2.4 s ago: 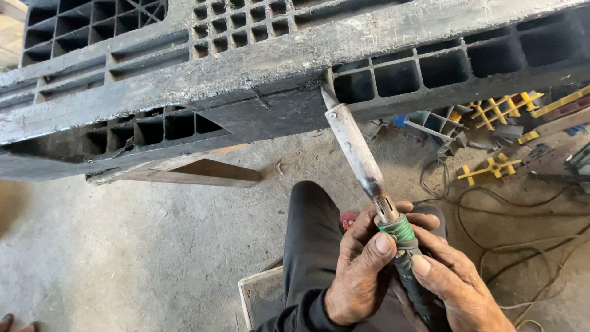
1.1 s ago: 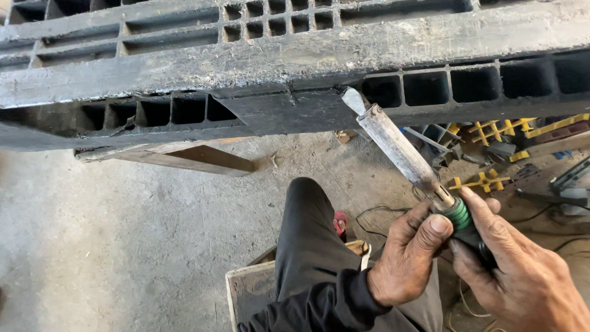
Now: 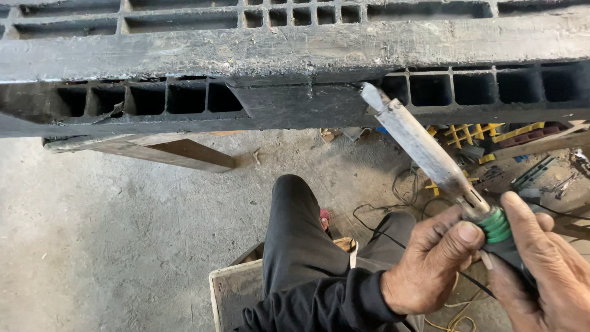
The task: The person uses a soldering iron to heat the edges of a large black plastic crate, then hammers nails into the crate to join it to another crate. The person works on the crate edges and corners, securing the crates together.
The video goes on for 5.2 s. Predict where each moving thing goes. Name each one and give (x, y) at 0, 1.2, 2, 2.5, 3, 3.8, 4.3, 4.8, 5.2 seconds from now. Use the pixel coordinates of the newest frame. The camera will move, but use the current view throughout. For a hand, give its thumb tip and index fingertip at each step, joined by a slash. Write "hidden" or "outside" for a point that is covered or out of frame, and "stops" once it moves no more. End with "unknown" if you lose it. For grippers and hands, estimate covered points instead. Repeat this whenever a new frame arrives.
soldering iron with green and black handle: (466, 194) (457, 184) (464, 180) (476, 183) (460, 166) (450, 175) (396, 195) (375, 194) (367, 196)
left hand: (470, 228)/(484, 243) (461, 213)/(480, 213) (471, 210)/(494, 203) (492, 214)/(503, 213) (473, 192)/(485, 189) (465, 206)/(479, 199) (369, 166)/(356, 148) (346, 125)/(283, 102) (337, 124)/(272, 104)
right hand: (494, 256)/(514, 195) (480, 238)/(500, 186) (488, 241)/(510, 180) (497, 234)/(518, 188) (479, 212)/(498, 163) (476, 232)/(491, 174) (411, 245)/(421, 209) (388, 235)/(399, 201) (397, 239)/(382, 206)

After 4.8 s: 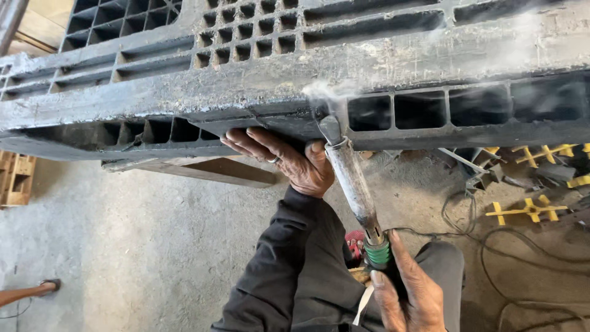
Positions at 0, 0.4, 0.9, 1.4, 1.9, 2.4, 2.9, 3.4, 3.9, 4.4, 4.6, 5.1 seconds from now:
soldering iron with green and black handle: (370, 224) (365, 225) (379, 192) (397, 162) (418, 152) (440, 244) (371, 207) (357, 198) (369, 198) (367, 199) (363, 212) (350, 210)
left hand: (320, 150)/(248, 128) (315, 148)/(244, 131) (310, 152)/(241, 135) (311, 151)/(243, 133) (320, 150)/(253, 134) (313, 150)/(264, 127) (251, 186)/(270, 178) (334, 229)/(353, 221) (351, 234)/(372, 223) (354, 234)/(375, 224) (350, 242)/(373, 236) (330, 239)/(351, 231)
right hand: (382, 274)/(395, 235) (394, 280)/(385, 238) (423, 242)/(406, 215) (437, 205)/(421, 190) (464, 195)/(441, 179) (490, 318)/(470, 268) (362, 259)/(381, 229) (359, 243)/(381, 211) (378, 242)/(394, 203) (374, 242)/(392, 208) (369, 252)/(388, 219) (354, 251)/(375, 219)

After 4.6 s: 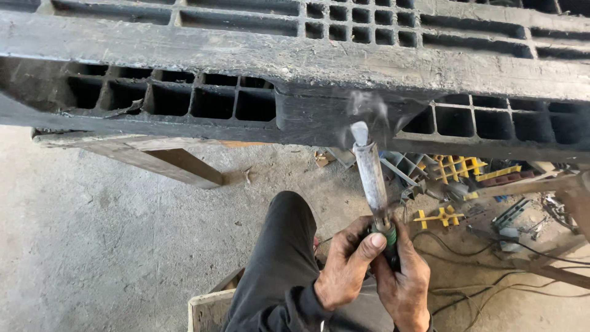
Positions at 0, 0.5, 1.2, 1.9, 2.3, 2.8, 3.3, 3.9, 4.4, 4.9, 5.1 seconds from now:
soldering iron with green and black handle: (380, 210) (365, 209) (386, 200) (386, 204) (393, 207) (398, 212) (396, 212) (398, 208) (404, 211) (392, 211) (405, 211)
left hand: (382, 236)/(392, 231) (365, 233)/(372, 227) (382, 228)/(389, 224) (385, 231)/(394, 225) (394, 239)/(403, 237) (399, 243)/(410, 240) (396, 244)/(403, 238) (399, 239)/(409, 237) (407, 244)/(422, 233) (394, 243)/(404, 237) (402, 243)/(415, 233)
right hand: (376, 248)/(398, 217) (359, 248)/(379, 218) (373, 242)/(396, 212) (375, 248)/(398, 214) (385, 258)/(405, 218) (393, 260)/(415, 220) (390, 257)/(410, 223) (396, 253)/(414, 218) (404, 259)/(434, 222) (388, 258)/(417, 225) (396, 255)/(428, 222)

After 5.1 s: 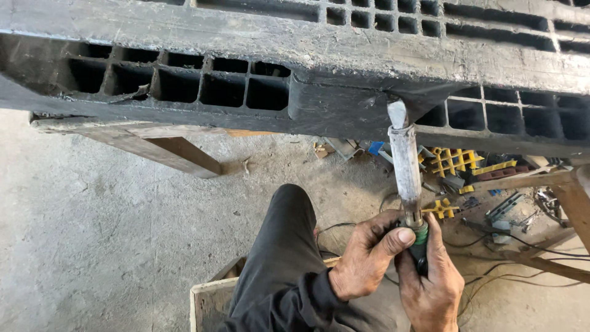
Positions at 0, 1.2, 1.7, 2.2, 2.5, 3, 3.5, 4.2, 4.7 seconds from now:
soldering iron with green and black handle: (411, 203) (408, 207) (359, 200) (333, 194) (314, 195) (324, 205) (372, 205) (369, 204) (364, 208)
left hand: (409, 235)/(420, 225) (408, 240)/(417, 233) (359, 231)/(361, 221) (335, 218)/(330, 207) (318, 219)/(306, 202) (330, 230)/(319, 222) (380, 229)/(373, 224) (371, 229)/(368, 218) (368, 228)/(366, 220)
right hand: (400, 246)/(433, 215) (398, 256)/(429, 221) (349, 244)/(366, 214) (319, 231)/(329, 204) (291, 242)/(285, 215) (312, 245)/(319, 220) (362, 246)/(384, 213) (354, 241)/(381, 216) (348, 241)/(374, 215)

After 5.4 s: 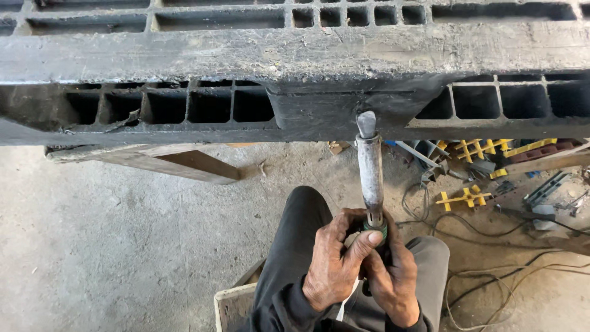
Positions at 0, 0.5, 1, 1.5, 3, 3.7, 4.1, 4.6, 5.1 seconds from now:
soldering iron with green and black handle: (373, 207) (368, 208) (347, 203) (331, 200) (430, 220) (373, 185) (346, 214) (396, 232) (363, 178)
left hand: (378, 233)/(373, 219) (373, 236)/(373, 228) (353, 227)/(346, 212) (332, 224)/(325, 209) (155, 105)/(131, 89) (195, 133)/(141, 79) (199, 147)/(141, 91) (198, 168)/(129, 170) (253, 238)/(256, 231)
right hand: (369, 246)/(384, 211) (358, 253)/(391, 220) (340, 240)/(354, 208) (318, 241)/(331, 206) (379, 268)/(393, 239) (334, 235)/(338, 205) (321, 259)/(327, 238) (369, 267)/(387, 240) (352, 218)/(370, 184)

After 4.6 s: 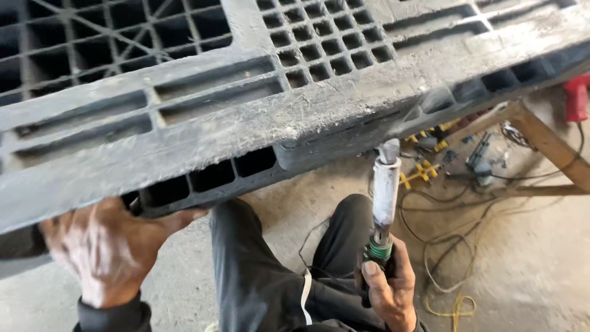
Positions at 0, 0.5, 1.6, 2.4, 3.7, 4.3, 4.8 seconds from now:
soldering iron with green and black handle: (383, 226) (345, 187) (397, 100) (454, 158) (502, 174) (451, 204) (338, 151)
left hand: (192, 216)/(122, 236) (255, 266)/(257, 259) outside outside outside outside outside
right hand: (368, 263)/(377, 235) (344, 225)/(352, 191) (422, 162)/(437, 119) (495, 214)/(497, 155) (541, 201)/(555, 171) (502, 294)/(490, 207) (339, 198)/(362, 147)

